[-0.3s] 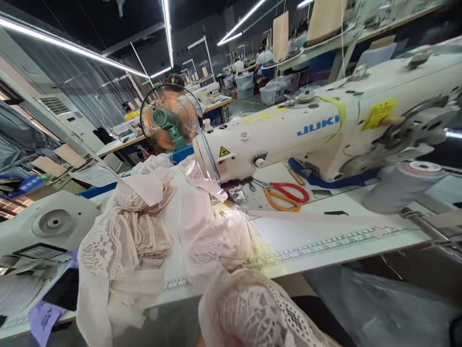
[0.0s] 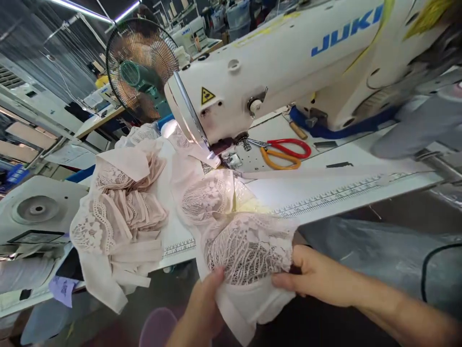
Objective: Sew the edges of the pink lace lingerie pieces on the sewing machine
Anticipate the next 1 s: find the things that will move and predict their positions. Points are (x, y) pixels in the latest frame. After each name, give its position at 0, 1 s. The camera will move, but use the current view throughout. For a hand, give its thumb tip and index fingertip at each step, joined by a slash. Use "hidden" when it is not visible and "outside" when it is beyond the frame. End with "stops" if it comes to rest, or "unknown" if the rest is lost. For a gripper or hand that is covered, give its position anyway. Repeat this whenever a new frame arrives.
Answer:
pink lace bra: (231, 241) (221, 256)
left hand: (223, 268)/(233, 257) (182, 225)/(184, 220)

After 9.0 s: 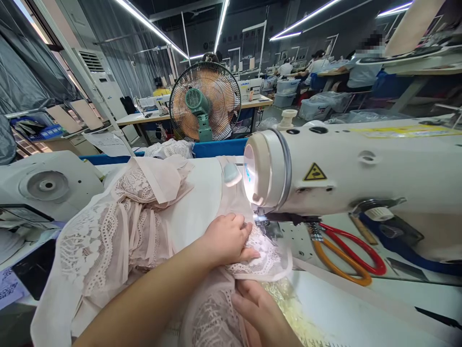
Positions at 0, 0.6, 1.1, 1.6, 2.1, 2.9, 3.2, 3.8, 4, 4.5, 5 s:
pink lace bra: (237, 275) (227, 275) (228, 277) (230, 266) (229, 253) (226, 252) (228, 251) (235, 258) (238, 255) (239, 253) (238, 241)
left hand: (259, 257)/(249, 225) (241, 259)/(249, 258) (248, 272)/(258, 268) (249, 257)/(257, 258) (244, 242)/(254, 243) (254, 277)/(251, 264) (249, 236)/(244, 237) (229, 255)/(247, 237) (232, 253)/(247, 233) (238, 249)/(249, 227) (236, 229)/(243, 224)
right hand: (236, 291)/(220, 257) (293, 265)/(279, 240) (282, 272)/(277, 271) (275, 254)/(268, 254) (278, 256)/(269, 251) (283, 258)/(276, 262) (283, 279)/(271, 252) (276, 280)/(259, 263) (278, 277)/(260, 257) (280, 268)/(261, 252) (278, 260)/(265, 255)

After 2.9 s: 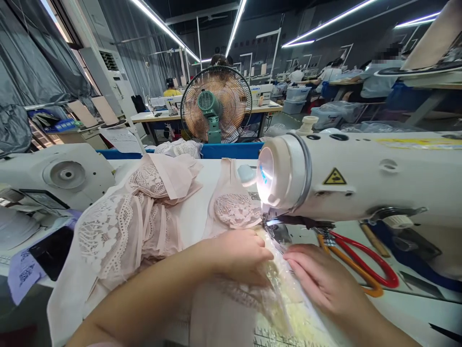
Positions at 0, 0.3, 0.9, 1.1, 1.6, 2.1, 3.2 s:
pink lace bra: (235, 251) (236, 250) (242, 257) (245, 256) (246, 254) (246, 242) (249, 238)
left hand: (262, 277)/(259, 265) (259, 237)/(254, 237) (236, 255)/(254, 238) (240, 253)/(255, 235) (246, 249)/(257, 229) (244, 230)/(251, 225) (245, 281)/(243, 231)
right hand: (294, 260)/(285, 264) (293, 281)/(281, 254) (284, 282)/(266, 265) (286, 279)/(268, 259) (288, 271)/(269, 254) (287, 263)/(273, 258) (291, 286)/(277, 273)

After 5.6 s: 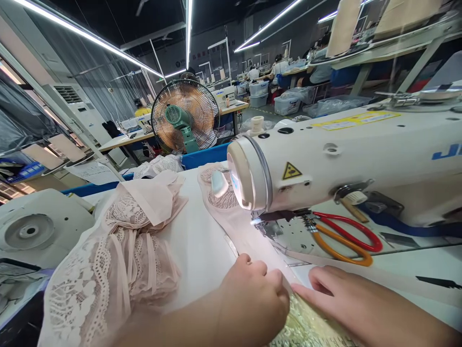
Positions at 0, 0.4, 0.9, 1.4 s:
pink lace bra: (238, 217) (235, 212) (230, 201) (226, 194)
left hand: (275, 297)/(275, 296) (288, 321)/(269, 279) (268, 281)/(263, 255) (261, 262)/(256, 237)
right hand: (323, 310)/(307, 303) (324, 291)/(281, 267) (309, 270)/(273, 247) (313, 278)/(272, 250)

